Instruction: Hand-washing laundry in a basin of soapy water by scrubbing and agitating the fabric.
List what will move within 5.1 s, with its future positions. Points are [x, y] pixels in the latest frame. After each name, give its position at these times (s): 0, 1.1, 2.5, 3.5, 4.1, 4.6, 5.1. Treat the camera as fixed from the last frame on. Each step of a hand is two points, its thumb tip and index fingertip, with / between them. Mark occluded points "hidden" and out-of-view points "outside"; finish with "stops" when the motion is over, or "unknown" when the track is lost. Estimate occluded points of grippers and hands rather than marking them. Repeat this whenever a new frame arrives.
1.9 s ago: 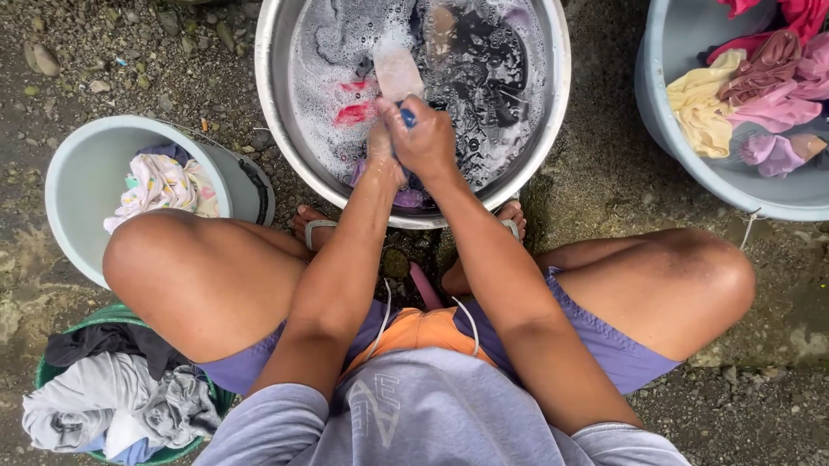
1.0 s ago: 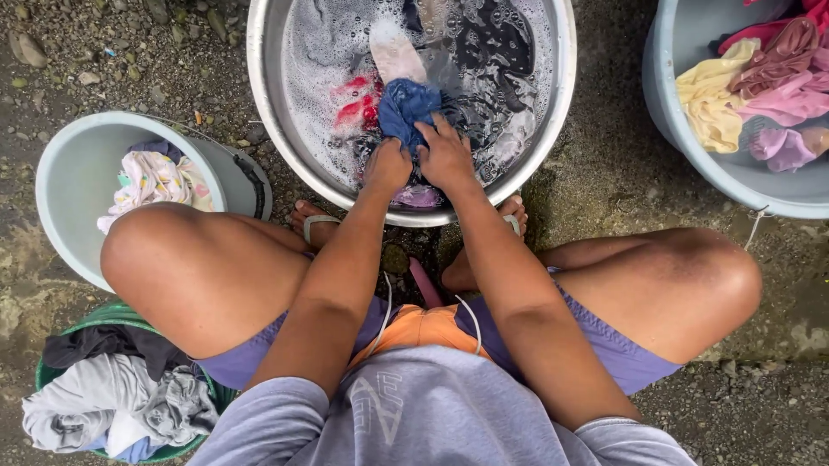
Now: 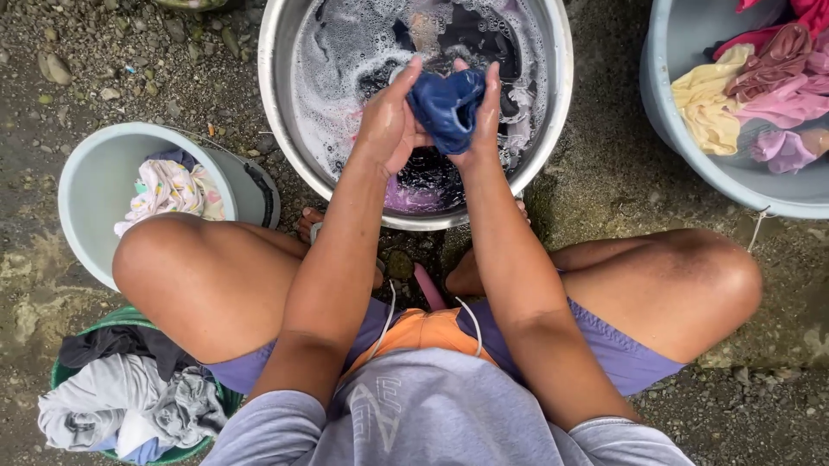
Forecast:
small blue garment: [447, 104] [421, 121] [433, 111] [425, 124] [424, 138] [446, 140] [442, 118]
left hand: [422, 68]/[444, 88] [396, 123]/[395, 143] [417, 73]/[427, 89] [405, 115]/[415, 124] [415, 179]/[411, 180] [443, 127]/[438, 149] [418, 86]/[428, 92]
right hand: [489, 69]/[437, 78] [444, 105]/[448, 95] [474, 95]/[424, 103] [406, 109]/[419, 128] [427, 167]/[423, 146] [459, 125]/[453, 132] [478, 80]/[455, 85]

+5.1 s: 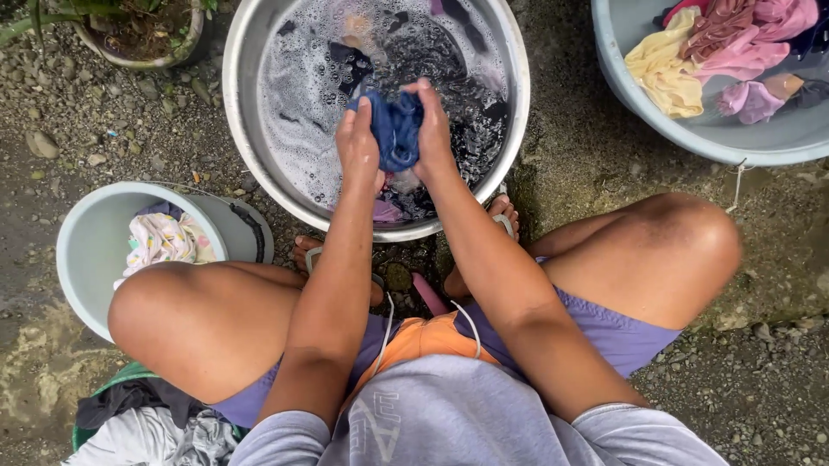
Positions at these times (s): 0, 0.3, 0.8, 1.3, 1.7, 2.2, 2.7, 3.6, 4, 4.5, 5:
small blue garment: [394, 127] [365, 152] [398, 145] [408, 163] [427, 138] [390, 141] [387, 151] [384, 160] [380, 133] [395, 135] [399, 166]
left hand: [364, 101]/[377, 105] [366, 115]/[377, 126] [389, 149]/[391, 158] [398, 205]/[394, 201] [416, 124]/[427, 137] [364, 109]/[379, 117] [369, 120]/[377, 130] [385, 163]/[378, 160] [344, 106]/[333, 80] [386, 121]/[390, 117] [401, 185]/[394, 176]
right hand: [418, 85]/[401, 94] [336, 154]/[359, 157] [420, 142]/[423, 129] [410, 183]/[415, 178] [440, 119]/[437, 121] [392, 100]/[384, 112] [387, 115]/[398, 128] [385, 169]/[389, 170] [385, 84]/[390, 78] [389, 83]/[391, 71] [402, 171]/[396, 156]

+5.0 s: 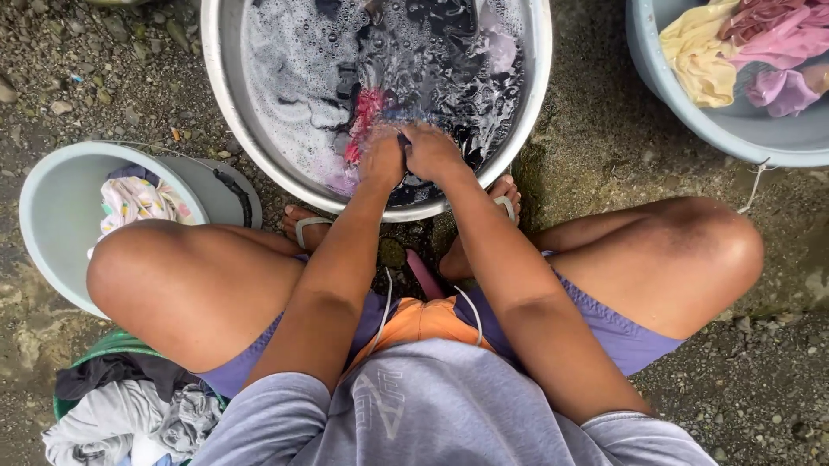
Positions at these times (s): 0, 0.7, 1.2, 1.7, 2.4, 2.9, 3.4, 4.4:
small blue garment: [403, 140] [411, 135] [407, 101] [392, 119] [403, 102] [412, 101] [424, 98] [401, 113]
left hand: [403, 160]/[397, 149] [406, 114]/[407, 119] [356, 64]/[369, 79] [375, 99]/[387, 112] [391, 133]/[382, 132] [388, 171]/[377, 158] [400, 69]/[407, 77] [369, 105]/[362, 115]
right hand: [407, 148]/[402, 130] [425, 107]/[416, 111] [455, 72]/[418, 69] [361, 113]/[383, 133] [396, 128]/[395, 113] [404, 156]/[417, 149] [452, 75]/[416, 85] [412, 98]/[449, 76]

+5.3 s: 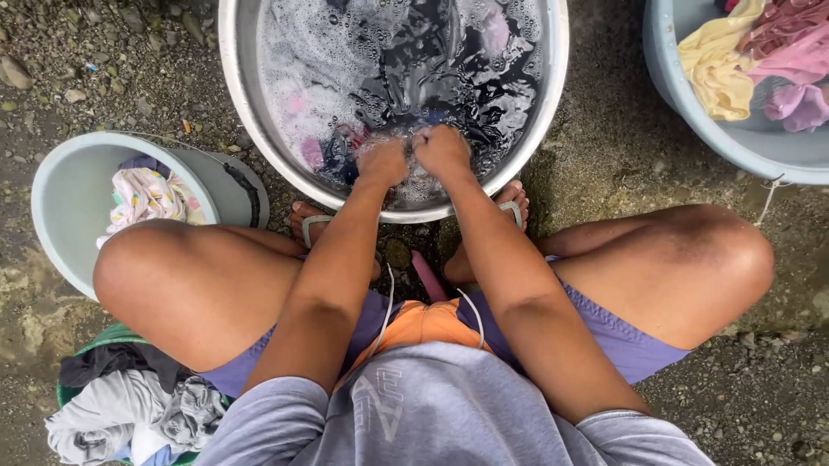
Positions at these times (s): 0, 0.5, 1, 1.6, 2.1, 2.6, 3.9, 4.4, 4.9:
small blue garment: [414, 132] [427, 99] [410, 113] [411, 115] [418, 127] [433, 123] [395, 126] [405, 134] [414, 106]
left hand: [408, 165]/[398, 148] [405, 67]/[401, 78] [378, 97]/[389, 139] [389, 138]/[377, 126] [396, 155]/[395, 137] [439, 103]/[435, 110] [396, 143]/[385, 131] [398, 159]/[390, 157] [380, 74]/[374, 83]
right hand: [410, 143]/[412, 154] [457, 71]/[431, 74] [415, 80]/[412, 105] [413, 125]/[422, 112] [421, 160]/[428, 156] [447, 93]/[432, 101] [408, 126]/[409, 107] [419, 157]/[427, 152] [440, 70]/[424, 80]

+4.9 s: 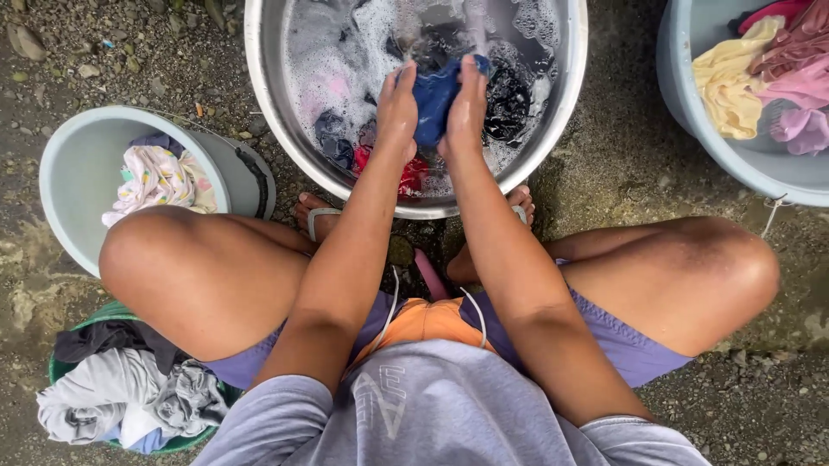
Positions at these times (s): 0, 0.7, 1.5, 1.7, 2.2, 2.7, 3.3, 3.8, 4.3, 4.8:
small blue garment: [437, 98] [426, 103] [424, 134] [437, 110] [408, 96] [415, 113] hidden hidden [415, 135] [746, 41]
left hand: [408, 62]/[397, 74] [392, 103]/[388, 101] [415, 136]/[419, 138] [431, 95]/[439, 106] [371, 83]/[382, 95] [395, 99]/[405, 119] [432, 116]/[422, 145] [388, 104]/[396, 90] [386, 105]/[418, 109] [367, 156]/[363, 133]
right hand: [466, 64]/[448, 73] [464, 78]/[476, 81] [429, 158]/[438, 144] [431, 119]/[429, 108] [397, 120]/[415, 65] [421, 95]/[415, 98] [418, 103]/[410, 108] [394, 109]/[394, 124] [391, 99]/[387, 123] [731, 17]/outside

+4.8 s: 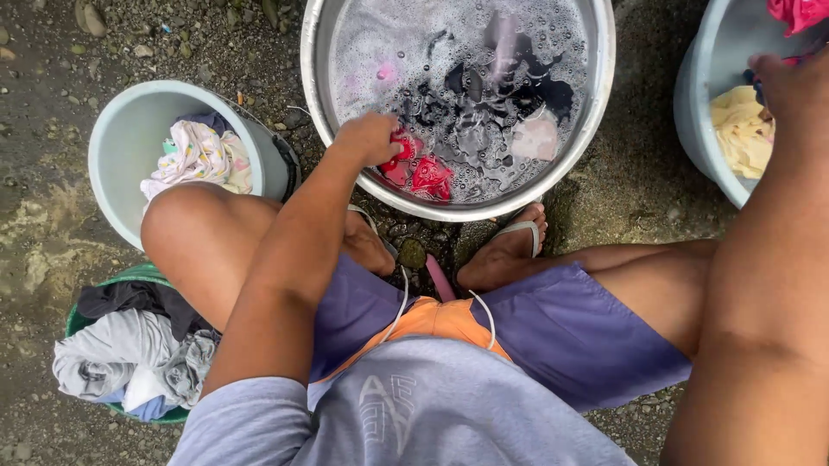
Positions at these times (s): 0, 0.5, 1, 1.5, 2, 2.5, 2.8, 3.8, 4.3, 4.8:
small blue garment: [756, 83] [795, 113] stops
small red garment: [414, 166] [435, 173] [444, 132] [432, 149] [431, 120] [433, 128] [421, 132] [437, 129] [436, 96] [442, 114]
left hand: [400, 144]/[398, 124] [430, 171]/[424, 165] [424, 92]/[422, 98] [419, 104]/[428, 120] [391, 102]/[399, 120] [421, 142]/[417, 152] [409, 110]/[401, 118] [423, 94]/[427, 103] [419, 114]/[409, 119] [419, 133]/[427, 145]
right hand: [746, 54]/[796, 33] [492, 156]/[499, 139] [469, 103]/[444, 106] [435, 111]/[430, 135] [457, 114]/[466, 101] [421, 154]/[432, 157] [427, 119]/[426, 121] [448, 109]/[445, 106] [435, 112]/[446, 88] [441, 153]/[445, 154]

